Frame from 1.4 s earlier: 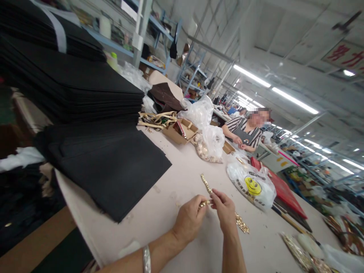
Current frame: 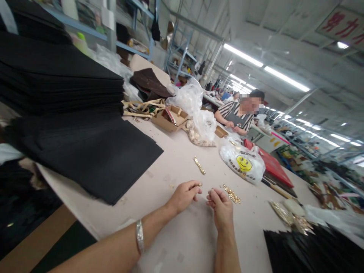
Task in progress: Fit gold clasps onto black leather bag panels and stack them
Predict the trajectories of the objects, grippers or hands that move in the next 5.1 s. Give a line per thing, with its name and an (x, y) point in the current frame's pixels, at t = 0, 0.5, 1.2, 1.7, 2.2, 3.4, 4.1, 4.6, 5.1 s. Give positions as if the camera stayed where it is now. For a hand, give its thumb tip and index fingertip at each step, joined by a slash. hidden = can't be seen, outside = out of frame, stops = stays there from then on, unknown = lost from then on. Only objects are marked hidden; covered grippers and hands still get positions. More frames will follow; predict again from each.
black leather panel: (101, 155) (101, 155) (101, 155) (101, 155) (101, 155) (101, 155) (101, 155) (101, 155) (102, 166)
bunch of gold clasps: (200, 184) (202, 191) (198, 192) (200, 192) (199, 194) (196, 193) (186, 189) (62, 264) (22, 260)
left hand: (199, 186)/(204, 186) (201, 194)/(207, 191) (200, 194)/(205, 192) (200, 194)/(205, 188) (198, 195)/(204, 185) (195, 194)/(202, 196) (198, 189)/(196, 186) (97, 230)/(95, 231) (54, 220)/(72, 211)
right hand: (211, 190)/(210, 190) (209, 193)/(209, 187) (203, 193)/(202, 189) (203, 193)/(203, 188) (202, 193)/(202, 189) (199, 196)/(195, 193) (195, 192)/(193, 188) (177, 193)/(179, 188) (122, 182)/(119, 183)

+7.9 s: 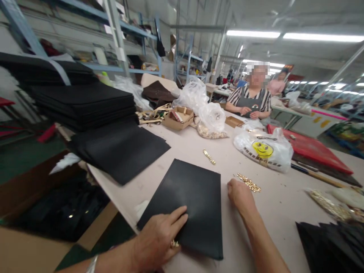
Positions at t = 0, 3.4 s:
left hand: (166, 244)/(187, 219) (176, 242)/(170, 252)
right hand: (232, 187)/(228, 187) (191, 265)/(190, 242)

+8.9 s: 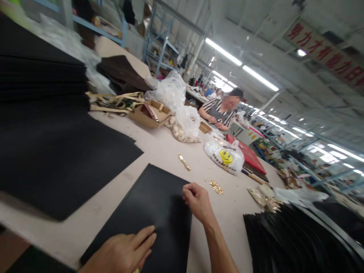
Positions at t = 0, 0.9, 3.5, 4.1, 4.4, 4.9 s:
black leather panel: (63, 163) (63, 163) (63, 163) (63, 163) (63, 163) (55, 159)
bunch of gold clasps: (137, 270) (140, 272) (151, 236) (105, 231) (79, 228) (27, 223)
left hand: (145, 249)/(159, 238) (145, 257)/(152, 253) (148, 240)/(154, 241) (139, 236)/(145, 232) (134, 231)/(143, 226) (52, 213)/(70, 209)
right hand: (186, 189)/(184, 192) (159, 229)/(154, 234) unknown

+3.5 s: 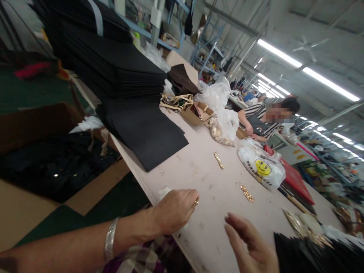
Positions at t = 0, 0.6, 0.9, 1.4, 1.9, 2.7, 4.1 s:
black leather panel: (149, 134) (149, 134) (149, 134) (148, 133) (145, 170) (150, 178) (199, 194)
bunch of gold clasps: (196, 202) (170, 186) (158, 178) (137, 166) hidden hidden hidden
left hand: (194, 203)/(197, 206) (187, 199)/(190, 199) (185, 194)/(189, 194) (148, 164)/(152, 166) (131, 168)/(134, 168) (141, 181)/(144, 186) (186, 227)/(194, 212)

